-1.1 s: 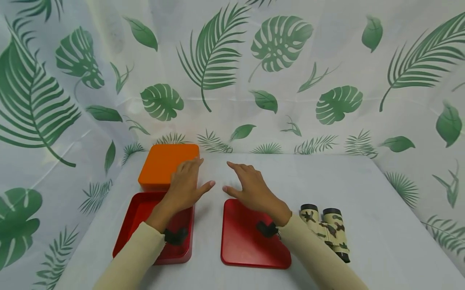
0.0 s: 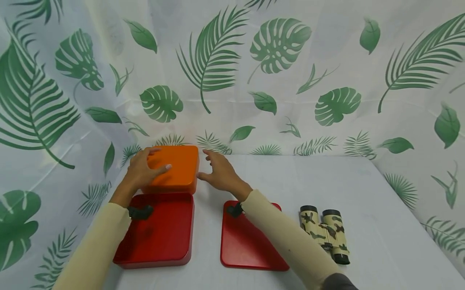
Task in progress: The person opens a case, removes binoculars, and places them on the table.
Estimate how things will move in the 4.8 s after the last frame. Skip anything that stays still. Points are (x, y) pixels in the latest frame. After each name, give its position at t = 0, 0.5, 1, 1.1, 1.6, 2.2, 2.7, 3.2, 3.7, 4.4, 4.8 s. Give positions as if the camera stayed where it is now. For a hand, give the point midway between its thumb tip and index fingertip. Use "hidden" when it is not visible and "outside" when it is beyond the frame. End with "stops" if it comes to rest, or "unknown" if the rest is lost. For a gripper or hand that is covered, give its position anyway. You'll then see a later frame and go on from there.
orange square lid: (171, 165) (169, 165) (169, 165) (169, 165) (170, 165) (169, 164) (169, 163) (168, 162) (166, 159) (175, 156) (183, 155)
left hand: (173, 157) (163, 157) (159, 162) (159, 163) (158, 166) (158, 165) (156, 165) (152, 166) (149, 162) (159, 159) (165, 158)
right hand: (208, 162) (202, 161) (201, 165) (201, 166) (201, 167) (198, 168) (198, 167) (200, 165) (200, 162) (210, 159) (217, 158)

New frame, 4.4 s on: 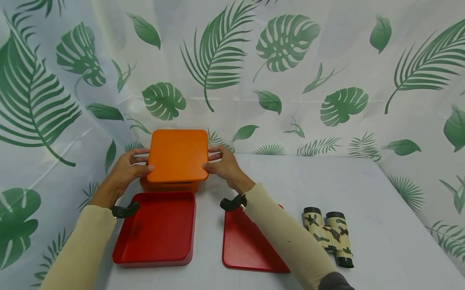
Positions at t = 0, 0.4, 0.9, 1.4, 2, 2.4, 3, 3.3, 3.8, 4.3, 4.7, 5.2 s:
orange square lid: (178, 155) (186, 154) (195, 153) (208, 154) (223, 156) (232, 158) (243, 167) (246, 170) (248, 173) stops
left hand: (161, 158) (167, 157) (177, 156) (190, 155) (206, 157) (215, 159) (228, 166) (231, 169) (232, 173) (232, 174) (237, 168) (230, 156)
right hand: (213, 158) (220, 158) (230, 158) (242, 158) (256, 160) (264, 162) (274, 170) (277, 173) (279, 177) (278, 177) (275, 168) (255, 158)

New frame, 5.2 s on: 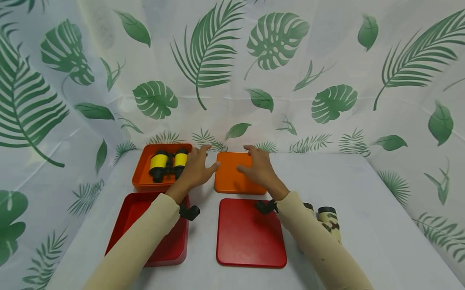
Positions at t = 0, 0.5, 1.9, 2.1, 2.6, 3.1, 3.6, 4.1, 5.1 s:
yellow and black binoculars: (169, 164) (169, 164) (167, 163) (166, 163) (165, 163) (165, 162) (164, 156) (167, 151) (203, 151)
left hand: (223, 154) (195, 148) (165, 160) (165, 160) (166, 162) (165, 162) (163, 157) (166, 152) (202, 151)
right hand: (248, 156) (220, 154) (185, 159) (185, 159) (185, 161) (185, 161) (184, 155) (189, 150) (225, 151)

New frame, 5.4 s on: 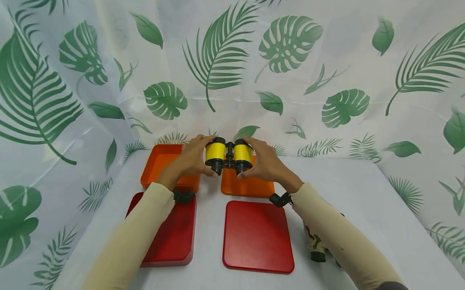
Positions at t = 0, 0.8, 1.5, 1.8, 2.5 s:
yellow and black binoculars: (230, 155) (265, 163) (288, 169) (295, 172) (305, 178)
left hand: (225, 155) (262, 162) (284, 168) (291, 169) (302, 177)
right hand: (248, 156) (284, 166) (306, 171) (312, 173) (323, 180)

